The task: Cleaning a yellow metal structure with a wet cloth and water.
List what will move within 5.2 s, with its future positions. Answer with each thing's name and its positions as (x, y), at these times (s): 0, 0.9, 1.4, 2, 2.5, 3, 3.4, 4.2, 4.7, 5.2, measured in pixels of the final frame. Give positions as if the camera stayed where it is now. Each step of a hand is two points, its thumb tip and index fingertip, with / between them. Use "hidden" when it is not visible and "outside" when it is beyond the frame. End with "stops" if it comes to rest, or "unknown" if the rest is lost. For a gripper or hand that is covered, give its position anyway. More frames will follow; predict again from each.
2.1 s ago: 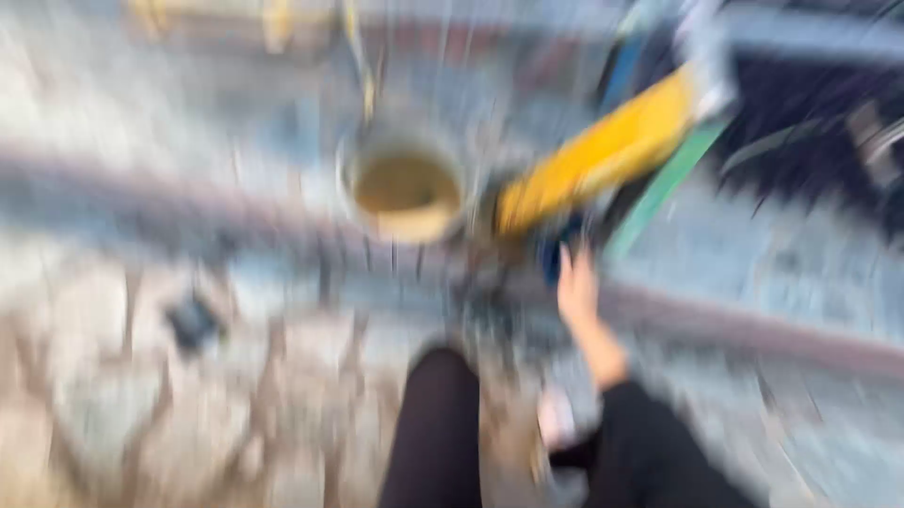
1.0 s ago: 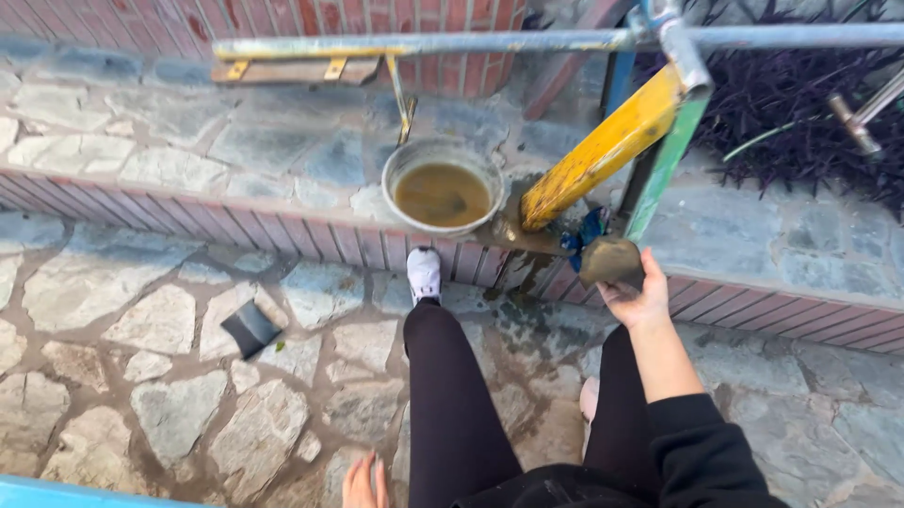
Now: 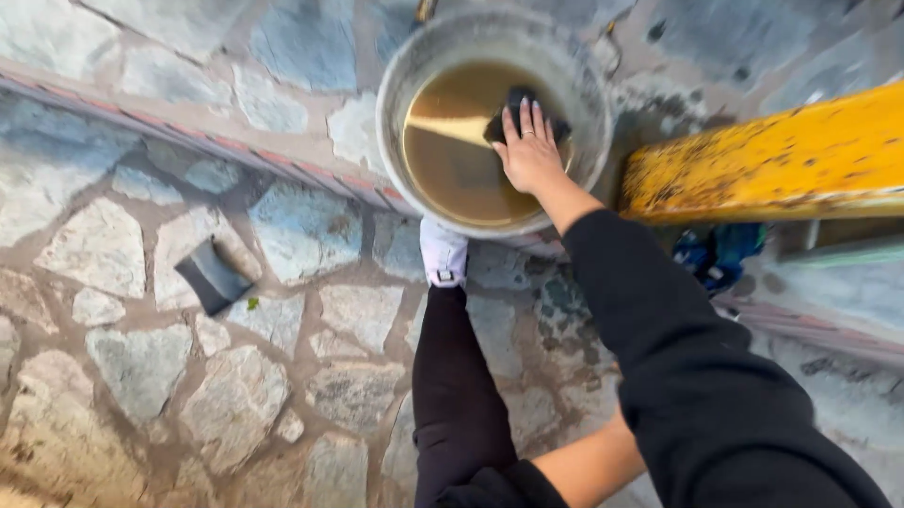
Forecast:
dark wet scrubbing cloth (sandpaper sheet): (525, 121) outside (886, 109) (770, 146) (695, 169) (673, 163) (700, 140) (773, 134) (838, 129) (852, 123)
left hand: (614, 351)/(684, 351) (690, 401)/(692, 381) (705, 416)/(706, 392) (700, 411)/(699, 394) (730, 442)/(729, 414) (749, 452)/(742, 429) (720, 432)/(715, 411) (690, 419)/(679, 382) (700, 418)/(693, 386) (699, 413)/(691, 380)
right hand: (496, 139)/(508, 104) outside (757, 133)/(853, 65) (837, 95)/(850, 74) (755, 209)/(763, 155) (655, 270)/(630, 174) (620, 208)/(659, 131) (734, 147)/(845, 83) (718, 205)/(781, 123) (683, 198)/(763, 107)

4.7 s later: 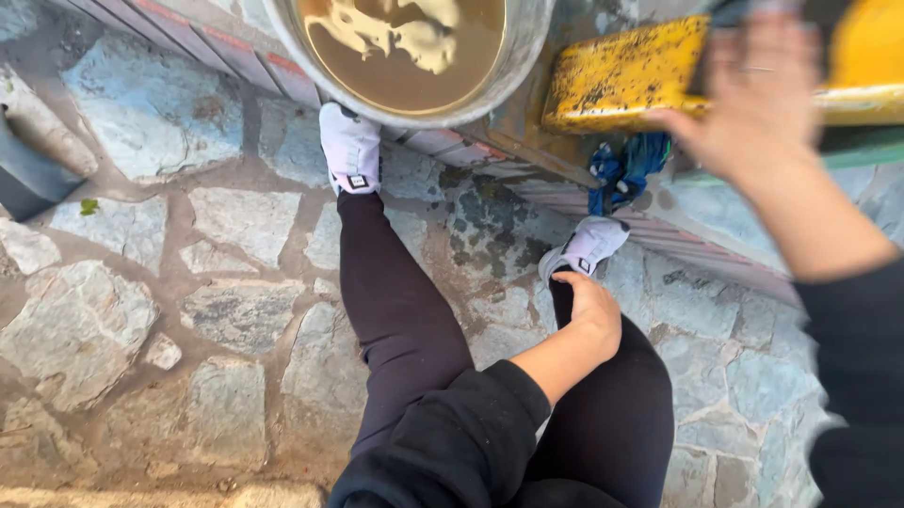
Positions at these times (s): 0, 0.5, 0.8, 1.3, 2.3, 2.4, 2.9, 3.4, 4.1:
dark wet scrubbing cloth (sandpaper sheet): (774, 40) (784, 37) outside (876, 52) (728, 57) (829, 56) outside hidden hidden
left hand: (599, 329)/(595, 301) (599, 325)/(594, 295) (598, 311)/(593, 290) (585, 308)/(578, 276) (583, 288)/(578, 271) (583, 306)/(579, 263) (588, 296)/(580, 262) (578, 303)/(574, 267) (575, 303)/(572, 273)
right hand: (651, 116)/(722, 30) (616, 108)/(706, 12) (819, 82)/outside (727, 131)/(864, 22) (610, 121)/(686, 29) (677, 137)/(770, 39) (628, 14)/outside unknown

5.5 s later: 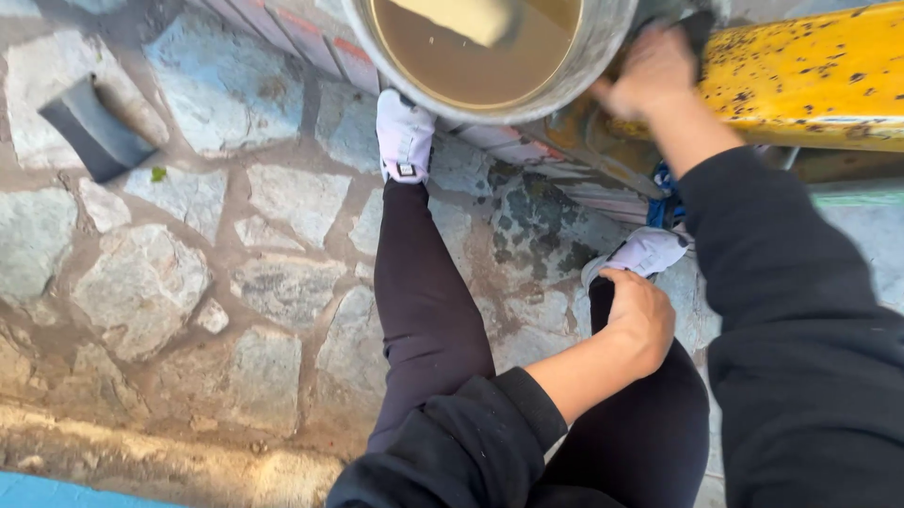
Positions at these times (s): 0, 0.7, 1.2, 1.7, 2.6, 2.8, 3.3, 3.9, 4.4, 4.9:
dark wet scrubbing cloth (sandpaper sheet): (675, 40) (686, 37) hidden hidden outside (728, 66) outside (770, 85) (675, 155) (614, 274)
left hand: (654, 324)/(644, 292) (653, 326)/(650, 293) (656, 320)/(650, 298) (640, 309)/(636, 289) (624, 304)/(624, 273) (629, 291)/(625, 277) (629, 293)/(629, 264) (626, 287)/(619, 248) (688, 211)/(690, 172) (800, 105)/(773, 49)
right hand: (584, 82)/(643, 28) (575, 99)/(639, 29) unknown

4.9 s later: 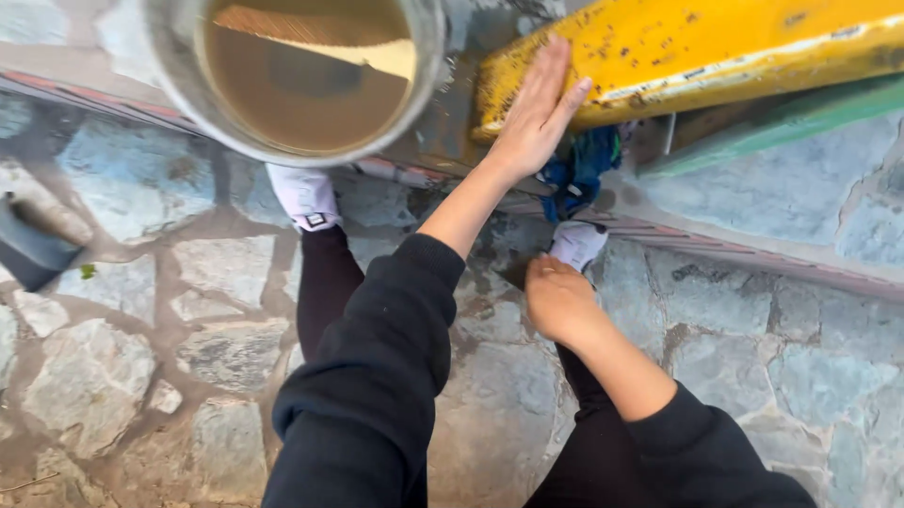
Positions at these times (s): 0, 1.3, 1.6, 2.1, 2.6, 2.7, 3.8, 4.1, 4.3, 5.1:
dark wet scrubbing cloth (sandpaper sheet): (520, 272) (527, 264) (525, 261) (518, 270) (510, 280) (542, 265) (552, 67) (524, 86) (658, 70) (540, 76)
left hand: (583, 85)/(564, 39) (648, 90)/(608, 38) (632, 109)/(592, 51) (712, 129)/(658, 41) (557, 80)/(527, 65) (510, 59)/(507, 40) (636, 67)/(576, 44) (602, 78)/(555, 44) (739, 113)/outside (655, 92)/(588, 41)
right hand: (543, 289)/(540, 273) (526, 278)/(535, 265) (538, 282)/(540, 251) (516, 336)/(521, 301) (522, 302)/(527, 280) (546, 284)/(544, 293) (554, 210)/(513, 197) (536, 233)/(510, 221) (587, 247)/(539, 238) (648, 216)/(590, 205)

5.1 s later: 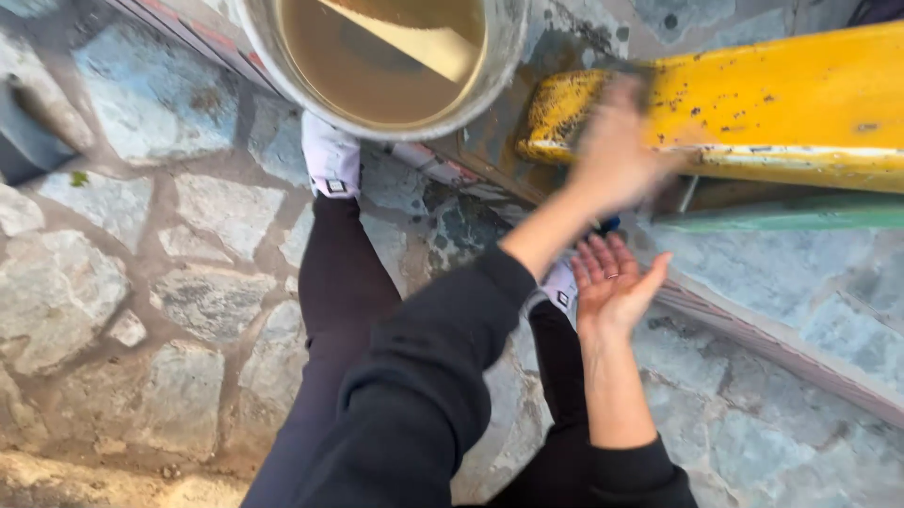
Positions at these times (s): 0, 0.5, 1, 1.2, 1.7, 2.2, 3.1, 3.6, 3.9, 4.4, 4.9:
dark wet scrubbing cloth (sandpaper sheet): (613, 107) (672, 106) (644, 102) (594, 93) (714, 83) (625, 72) (747, 85) (635, 63) (685, 65) (534, 103) (575, 75)
left hand: (722, 151)/(663, 88) (763, 167)/(732, 77) (708, 142)/(675, 133) (672, 113)/(624, 74) (750, 158)/(737, 59) (720, 107)/(668, 57) (819, 157)/(763, 65) (706, 95)/(651, 55) (734, 122)/(694, 45) (612, 83)/(558, 79) (605, 69)/(575, 47)
right hand: (671, 260)/(614, 237) (552, 246)/(531, 248) (550, 246)/(525, 252) (569, 244)/(531, 250) (556, 232)/(517, 234) (544, 244)/(532, 238) (508, 289)/(514, 268) (505, 288)/(509, 269) (516, 292)/(519, 281) (510, 296)/(520, 269) (504, 292)/(515, 252)

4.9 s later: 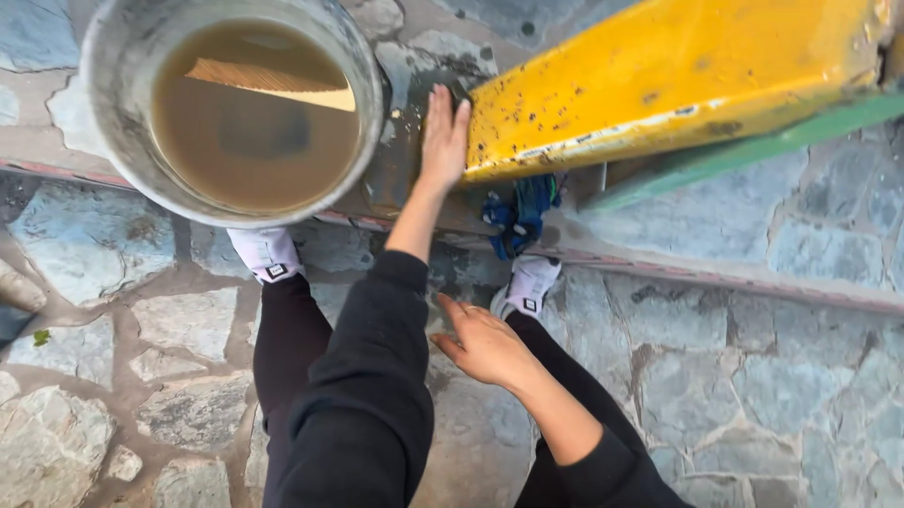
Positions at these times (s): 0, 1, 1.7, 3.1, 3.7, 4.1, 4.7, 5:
dark wet scrubbing cloth (sandpaper sheet): (444, 116) (479, 116) (469, 113) (441, 128) (621, 90) (635, 87) (501, 91) outside
left hand: (462, 105)/(440, 90) (518, 125)/(488, 88) (501, 121)/(464, 94) (503, 104)/(471, 93) (667, 128)/(620, 35) (664, 134)/(636, 42) (577, 75)/(537, 44) (792, 19)/outside
right hand: (435, 338)/(440, 294) (441, 336)/(448, 303) (453, 341)/(459, 300) (466, 325)/(480, 289) (481, 343)/(485, 331) (474, 346)/(479, 333) (452, 333)/(465, 291) (451, 343)/(452, 318)

